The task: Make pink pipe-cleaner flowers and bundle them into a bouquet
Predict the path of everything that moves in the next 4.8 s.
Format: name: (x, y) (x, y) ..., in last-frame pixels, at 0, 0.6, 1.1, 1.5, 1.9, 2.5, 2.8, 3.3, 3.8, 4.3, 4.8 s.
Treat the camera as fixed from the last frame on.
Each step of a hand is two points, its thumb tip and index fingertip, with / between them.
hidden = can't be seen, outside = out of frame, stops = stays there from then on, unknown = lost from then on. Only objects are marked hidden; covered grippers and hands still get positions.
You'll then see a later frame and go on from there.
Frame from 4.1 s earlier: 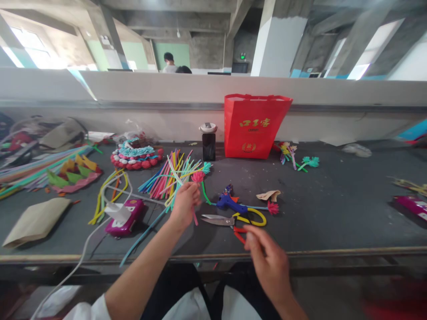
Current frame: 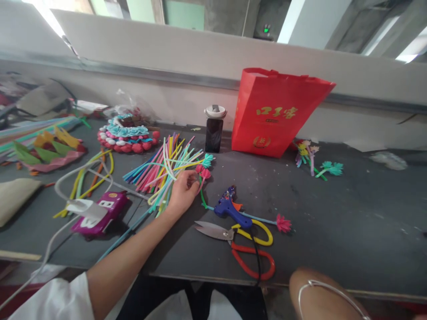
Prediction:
pink pipe-cleaner flower with blue stem: (284, 224) (284, 224) (284, 224) (284, 224) (284, 224) (284, 224) (293, 224) (280, 199) (237, 170) (219, 167) (213, 164)
crumpled beige tissue: hidden hidden (248, 211) (261, 172) (256, 171) stops
left hand: (198, 183)/(198, 176) (199, 182)/(198, 174) (198, 183)/(198, 174) (202, 188)/(201, 175) (198, 190)/(203, 179) (197, 180)/(198, 171) (201, 183)/(201, 173) (206, 186)/(205, 176) (231, 180)/(228, 182) (216, 174)/(213, 180) (211, 170)/(207, 178)

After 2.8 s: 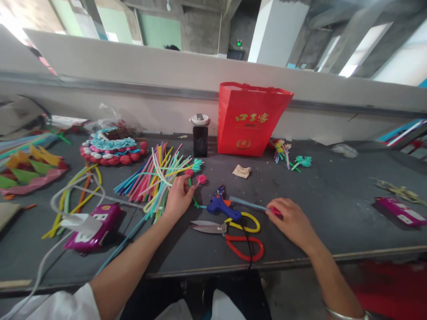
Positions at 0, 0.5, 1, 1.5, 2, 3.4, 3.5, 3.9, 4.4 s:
pink pipe-cleaner flower with blue stem: (275, 212) (259, 190) (222, 170) (207, 170) (202, 167) (202, 167) (201, 167) stops
blue hot glue gun: (220, 206) (220, 206) (220, 206) (220, 206) (218, 205) (249, 223) (233, 228) (238, 218) (270, 200)
scissors with red and yellow handles: (225, 229) (225, 229) (225, 229) (225, 229) (225, 229) (225, 229) (225, 229) (230, 222) (259, 208)
left hand: (192, 187)/(192, 178) (197, 189)/(196, 180) (218, 179)/(216, 182) (205, 176)/(204, 182) (201, 173)/(198, 181) (203, 175)/(203, 179) (201, 174)/(201, 179) stops
right hand: (271, 210)/(270, 211) (257, 189)/(250, 185) (225, 175)/(219, 154) (227, 171)/(223, 168) (223, 215)/(226, 208) (257, 232)/(259, 221) (245, 240)/(245, 227) (249, 228)/(247, 221) (276, 209)/(278, 202)

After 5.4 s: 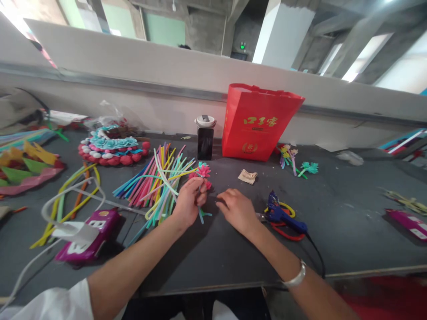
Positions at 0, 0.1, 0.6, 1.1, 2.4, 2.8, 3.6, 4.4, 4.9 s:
pink pipe-cleaner flower with blue stem: (204, 172) (200, 175) (204, 178) (206, 178) (209, 181) stops
right hand: (219, 202)/(219, 201) (217, 200)/(217, 202) (229, 184)/(229, 186) (222, 180)/(219, 180) (217, 181)/(215, 182) (219, 179)/(218, 184) (220, 178)/(214, 178) (218, 179)/(215, 185) (217, 178)/(215, 184)

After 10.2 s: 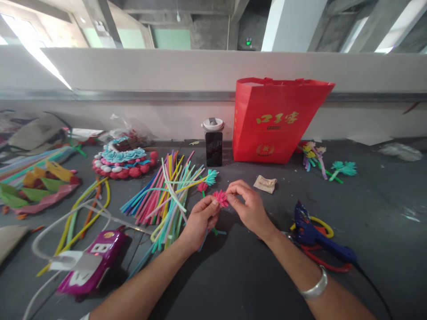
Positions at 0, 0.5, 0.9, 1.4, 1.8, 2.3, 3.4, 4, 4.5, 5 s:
right hand: (229, 195)/(228, 199) (230, 194)/(227, 199) (230, 194)/(228, 200) (229, 192)/(227, 197) (231, 192)/(228, 193) (229, 193)/(227, 198) (231, 194)/(228, 196) (234, 195)/(230, 193) (229, 198)/(226, 192) (227, 197)/(224, 191)

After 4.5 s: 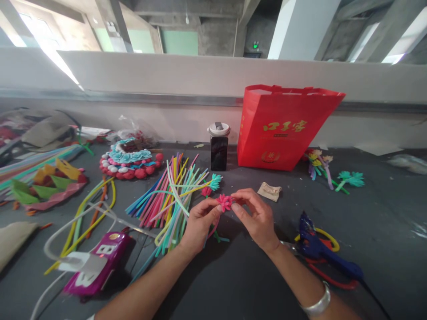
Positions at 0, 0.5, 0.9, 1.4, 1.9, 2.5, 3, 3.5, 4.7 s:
right hand: (235, 205)/(233, 199) (233, 205)/(231, 198) (233, 203)/(230, 202) (236, 202)/(232, 196) (230, 204)/(228, 204) (229, 206)/(226, 206) (229, 203)/(227, 207) (236, 200)/(230, 203) (236, 204)/(232, 204)

